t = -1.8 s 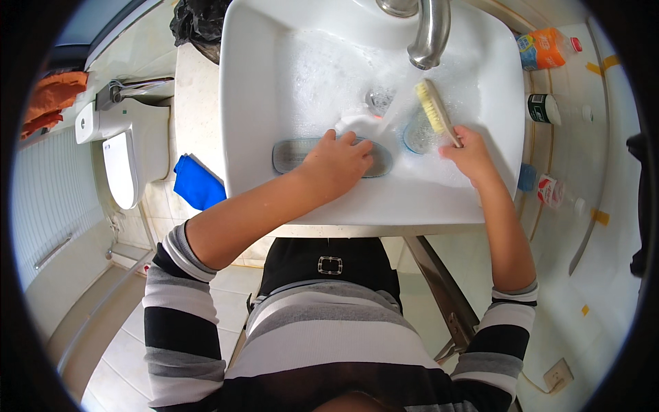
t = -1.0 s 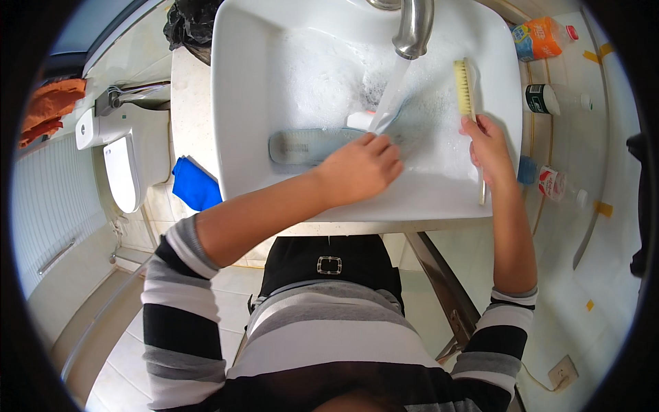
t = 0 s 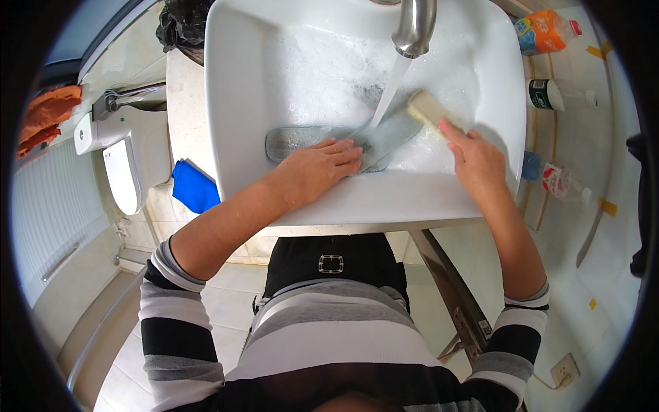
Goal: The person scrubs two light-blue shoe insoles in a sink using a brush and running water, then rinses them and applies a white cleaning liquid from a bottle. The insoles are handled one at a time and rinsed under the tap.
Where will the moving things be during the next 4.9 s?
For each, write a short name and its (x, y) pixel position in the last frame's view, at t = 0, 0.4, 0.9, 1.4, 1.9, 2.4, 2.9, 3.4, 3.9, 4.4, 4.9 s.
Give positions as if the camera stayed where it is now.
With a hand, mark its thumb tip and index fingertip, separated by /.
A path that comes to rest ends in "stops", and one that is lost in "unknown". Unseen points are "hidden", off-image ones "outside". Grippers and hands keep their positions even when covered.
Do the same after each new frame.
cream scrub brush with yellow bristles: (445, 124) (446, 123) (437, 129) (413, 146) (436, 122) (454, 121) (422, 142) (419, 131) (442, 115) (425, 126) (411, 149)
right hand: (448, 150)/(433, 125) (447, 150)/(434, 123) (446, 152)/(434, 127) (428, 168)/(410, 145) (442, 143)/(429, 120) (457, 147)/(445, 121) (436, 166)/(418, 145) (432, 154)/(416, 131) (451, 135)/(440, 109) (441, 151)/(424, 129) (435, 167)/(418, 145)

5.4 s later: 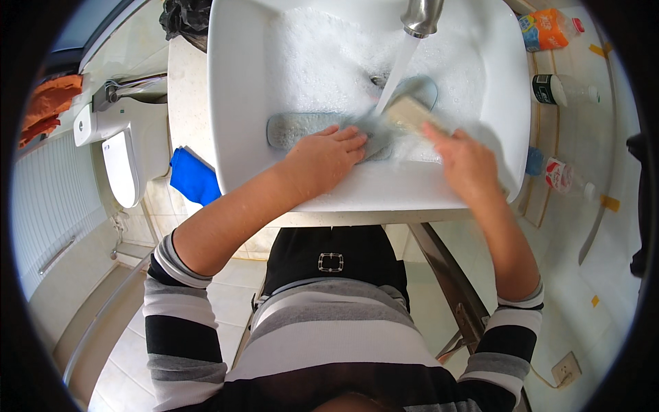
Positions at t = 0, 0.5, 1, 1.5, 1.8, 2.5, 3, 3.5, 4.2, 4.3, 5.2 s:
cream scrub brush with yellow bristles: (426, 127) (452, 105) (446, 105) (415, 136) (451, 108) (425, 121) (420, 81) (437, 103) (440, 111) (429, 117) (449, 114)
light-blue shoe insole: (384, 129) (386, 125) (385, 125) (386, 122) (387, 125) (385, 126) (387, 125) (388, 126) (376, 130) (377, 130) (417, 111)
light-blue shoe insole: (322, 126) (322, 126) (322, 126) (322, 126) (322, 126) (322, 126) (322, 126) (322, 126) (322, 126) (322, 126) (329, 141)
left hand: (342, 164)/(357, 151) (339, 162)/(358, 151) (339, 163)/(357, 153) (339, 163)/(359, 153) (341, 162)/(360, 152) (340, 165)/(356, 155) (351, 144)/(344, 127) (344, 116)/(340, 106) (331, 125)/(328, 95) (334, 125)/(328, 93) (315, 141)/(326, 137)
right hand: (445, 148)/(427, 126) (461, 121)/(449, 100) (454, 126)/(444, 103) (435, 155)/(418, 132) (458, 133)/(445, 107) (439, 145)/(427, 120) (429, 93)/(425, 66) (437, 123)/(438, 120) (441, 137)/(444, 125) (433, 140)/(436, 127) (465, 134)/(464, 122)

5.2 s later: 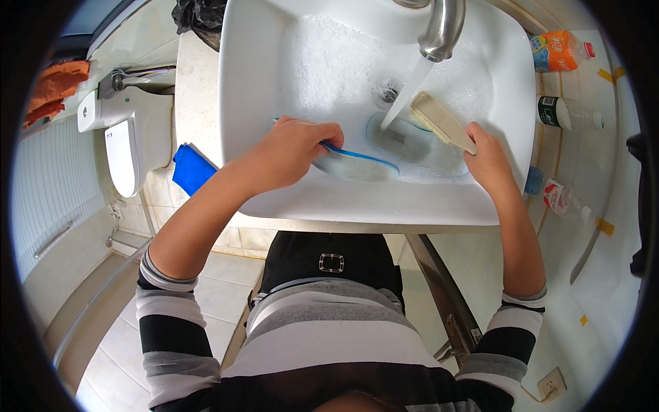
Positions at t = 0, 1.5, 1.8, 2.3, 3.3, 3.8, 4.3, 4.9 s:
cream scrub brush with yellow bristles: (454, 130) (456, 154) (437, 148) (442, 142) (424, 168) (423, 167) (455, 156) (456, 148)
light-blue shoe insole: (340, 158) (375, 150) stops
left hand: (322, 150)/(332, 146) (344, 168)/(365, 156) stops
right hand: (468, 151)/(468, 139) (470, 171)/(450, 150) (458, 167)/(442, 150) (452, 165)/(436, 143) (452, 176)/(434, 158) (448, 179)/(428, 167) (465, 172)/(448, 155) (472, 170)/(456, 151)

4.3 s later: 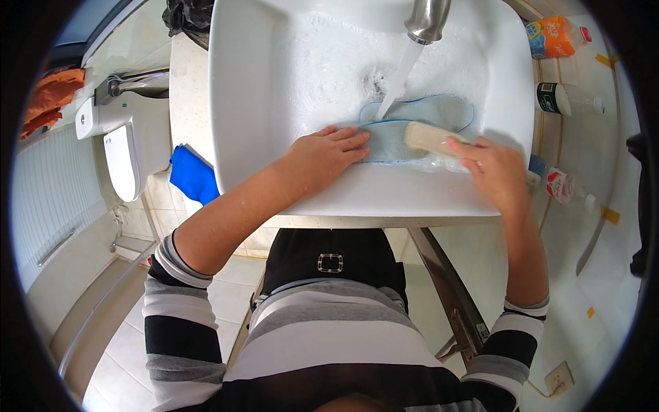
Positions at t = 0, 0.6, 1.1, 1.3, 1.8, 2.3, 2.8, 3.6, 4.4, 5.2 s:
cream scrub brush with yellow bristles: (453, 145) (452, 137) (415, 159) (452, 139) (432, 137) (438, 137) (427, 136) (459, 143) (456, 71) (471, 109)
light-blue shoe insole: (419, 111) (419, 111) (419, 111) (419, 111) (419, 111) (419, 111) (419, 111) (419, 111) (413, 97) (408, 142)
light-blue shoe insole: (372, 141) (373, 142) (371, 139) (369, 143) (367, 144) (367, 142) (368, 142) (369, 141) (374, 140) (319, 102)
left hand: (344, 161)/(362, 149) (344, 162)/(365, 149) (343, 162)/(364, 150) (338, 162)/(357, 150) (316, 166)/(330, 160) (318, 166)/(333, 158) (318, 165)/(333, 158) (320, 165)/(333, 158) (362, 146)/(358, 126) (314, 106)/(320, 77)
right hand: (464, 162)/(446, 145) (471, 159)/(455, 141) (447, 170)/(428, 153) (466, 161)/(453, 137) (451, 156)/(434, 135) (454, 160)/(437, 137) (454, 158)/(434, 136) (468, 161)/(454, 135) (455, 88)/(466, 69) (461, 132)/(457, 119)

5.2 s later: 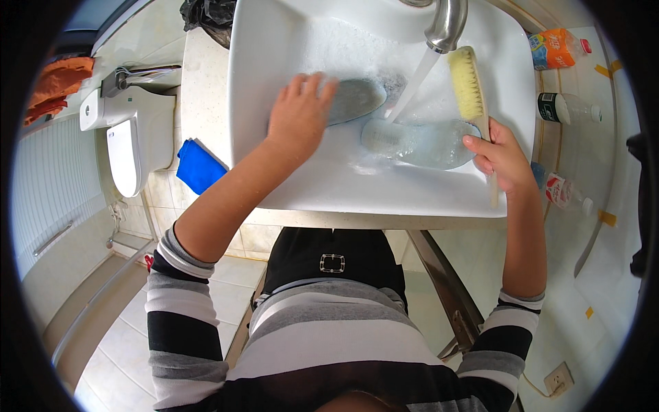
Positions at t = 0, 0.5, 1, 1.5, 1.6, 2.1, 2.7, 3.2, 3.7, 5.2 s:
cream scrub brush with yellow bristles: (478, 113) (494, 118) (416, 156) (421, 146) (460, 130) (467, 130) (466, 124) stops
light-blue shoe insole: (420, 142) (423, 146) (398, 129) (399, 124) (395, 130) (394, 133) (384, 131) stops
light-blue shoe insole: (332, 104) (342, 89) (342, 89) (342, 89) (342, 89) (342, 89) (318, 94) (326, 103) (331, 110) (393, 134)
left hand: (327, 107)/(334, 80) (395, 142)/(394, 128) (339, 149)/(362, 140) (333, 151)/(360, 140) (334, 151)/(361, 140) (332, 152)/(354, 141) (316, 112)/(318, 86) (379, 121)/(379, 106) (368, 109)/(372, 81) (378, 112)/(376, 113)
right hand: (466, 137)/(461, 125) (476, 131)/(474, 129) (433, 170)/(419, 152) (434, 164)/(418, 147) (456, 149)/(446, 128) (467, 152)/(459, 130) (441, 143)/(438, 125) (386, 97)/(380, 100) (409, 110)/(406, 110) (444, 135)/(443, 123)

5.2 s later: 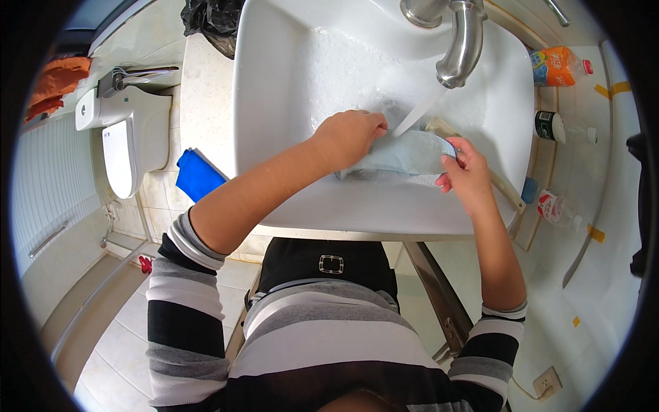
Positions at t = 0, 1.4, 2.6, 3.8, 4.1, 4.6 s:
cream scrub brush with yellow bristles: (476, 160) (476, 160) (440, 155) (458, 149) (460, 136) (459, 129)
light-blue shoe insole: (393, 152) (386, 163) stops
left hand: (380, 130)/(378, 129) (354, 165)/(360, 148) (347, 177)/(373, 164) (353, 179)/(374, 165) stops
right hand: (443, 154)/(442, 142) (408, 169)/(409, 156) (437, 169)/(428, 143) (450, 168)/(444, 139) (438, 145)/(437, 121) (402, 115)/(404, 99)

